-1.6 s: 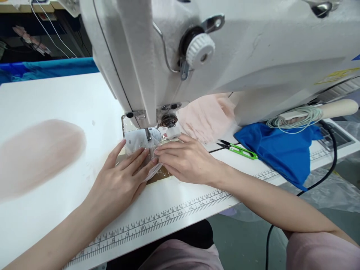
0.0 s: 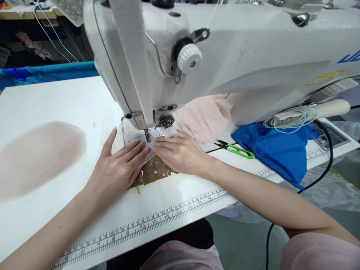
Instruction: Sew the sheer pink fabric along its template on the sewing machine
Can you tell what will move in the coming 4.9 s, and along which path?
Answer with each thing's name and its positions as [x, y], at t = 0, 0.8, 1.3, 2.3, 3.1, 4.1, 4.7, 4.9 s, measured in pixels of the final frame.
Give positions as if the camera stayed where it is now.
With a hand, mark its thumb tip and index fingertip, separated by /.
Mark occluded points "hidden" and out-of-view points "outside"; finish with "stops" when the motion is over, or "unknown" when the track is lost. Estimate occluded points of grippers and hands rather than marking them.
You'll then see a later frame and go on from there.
sheer pale pink fabric piece: [144, 146] [141, 142] [143, 142] [152, 149] [153, 147] [150, 143] stops
left hand: [142, 160]/[154, 149] [142, 155]/[152, 145] [147, 165]/[143, 141] [133, 154]/[151, 146] [137, 160]/[152, 147] [140, 160]/[151, 146] stops
right hand: [160, 149]/[155, 151] [159, 147]/[154, 146] [159, 146]/[154, 145] [159, 152]/[159, 150] [156, 144]/[153, 135] [157, 150]/[153, 155] stops

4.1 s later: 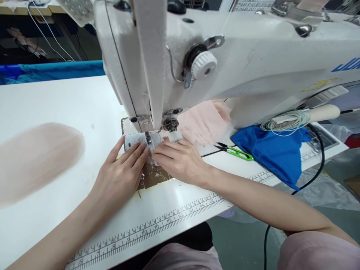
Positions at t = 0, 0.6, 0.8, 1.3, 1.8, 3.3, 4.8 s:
sheer pale pink fabric piece: [152, 146] [152, 145] [152, 144] [152, 143] [152, 143] [144, 141] outside
left hand: [141, 163]/[153, 149] [142, 163]/[150, 149] [143, 163]/[151, 149] [142, 162]/[150, 149] [142, 163]/[151, 150] [140, 152]/[144, 137] [18, 234]/[62, 188]
right hand: [159, 153]/[154, 158] [160, 153]/[156, 159] [161, 153]/[157, 159] [161, 150]/[158, 156] [158, 158]/[154, 158] [157, 151]/[154, 145] [85, 211]/[60, 244]

